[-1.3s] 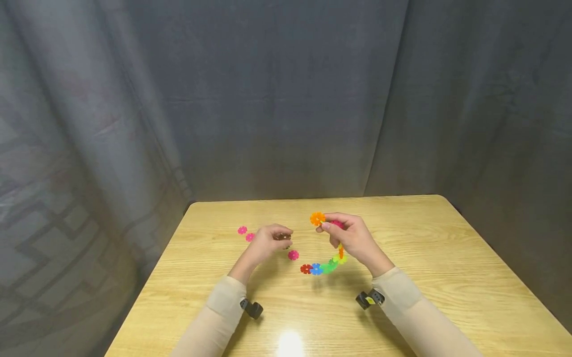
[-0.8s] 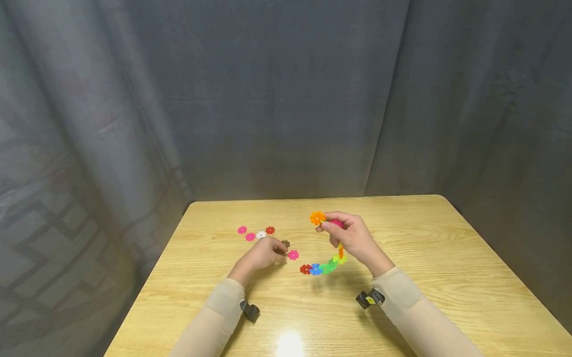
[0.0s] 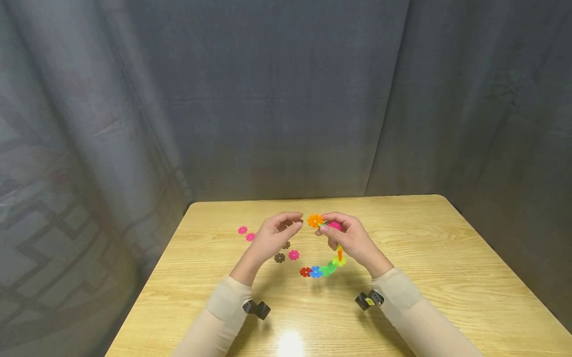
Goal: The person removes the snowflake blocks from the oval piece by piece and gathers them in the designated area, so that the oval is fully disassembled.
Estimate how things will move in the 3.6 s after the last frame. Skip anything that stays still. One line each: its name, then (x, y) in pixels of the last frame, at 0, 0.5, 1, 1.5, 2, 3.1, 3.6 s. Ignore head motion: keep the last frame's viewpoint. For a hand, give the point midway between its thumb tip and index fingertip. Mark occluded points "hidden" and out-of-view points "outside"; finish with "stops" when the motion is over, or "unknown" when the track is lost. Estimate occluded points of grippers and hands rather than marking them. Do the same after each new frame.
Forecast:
orange snowflake block: (316, 221) (313, 225) (312, 229) (309, 227) (310, 225) (309, 228) (299, 225)
left hand: (306, 223) (318, 232) (317, 239) (317, 237) (318, 234) (317, 237) (307, 232)
right hand: (323, 226) (322, 235) (320, 238) (320, 237) (322, 232) (322, 235) (327, 233)

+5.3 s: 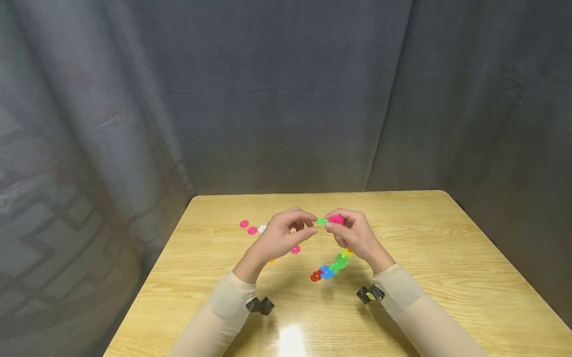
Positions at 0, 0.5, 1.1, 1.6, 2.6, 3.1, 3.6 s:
green snowflake block: (322, 222) (322, 222) (313, 214) (310, 217) (314, 221) (313, 223) (309, 224)
pink snowflake block: (336, 220) (334, 221) (323, 213) (321, 212) (321, 217) (320, 219) (317, 221)
left hand: (320, 229) (324, 232) (313, 217) (314, 222) (318, 225) (316, 227) (313, 229)

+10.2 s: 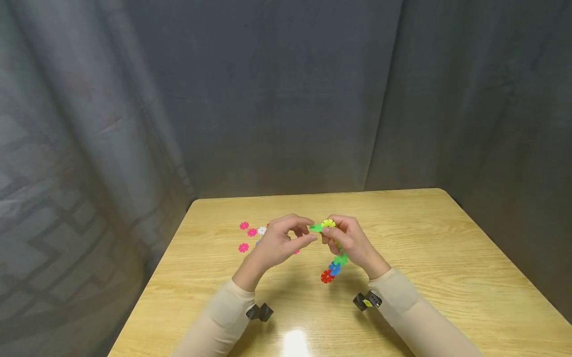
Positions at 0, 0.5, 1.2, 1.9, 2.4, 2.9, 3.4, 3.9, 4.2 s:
green snowflake block: (316, 228) (315, 222) (312, 225) (312, 226) (301, 226) (282, 224) hidden hidden hidden
left hand: (318, 234) (319, 227) (319, 230) (317, 230) (306, 229) (284, 226) (252, 219) (241, 240) (239, 242)

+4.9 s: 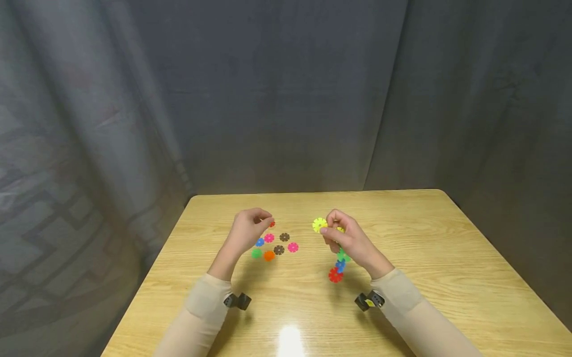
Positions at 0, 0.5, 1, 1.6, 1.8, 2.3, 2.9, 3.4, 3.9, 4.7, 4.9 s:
multicolored chain of snowflake blocks: (341, 256) (338, 256) (334, 256) (333, 246) (333, 247) (336, 248) stops
yellow snowflake block: (319, 225) (313, 226) (309, 226) (305, 226) (304, 226) (305, 225) (303, 227) (301, 226) (290, 223) (254, 245) (247, 249)
left hand: (275, 220) (310, 226) (317, 232) (313, 231) (312, 232) (313, 236) (311, 237) (308, 238) (300, 229) (255, 236) (253, 243)
right hand: (330, 232) (322, 234) (319, 238) (314, 232) (314, 233) (316, 234) (315, 234) (315, 233) (317, 231) stops

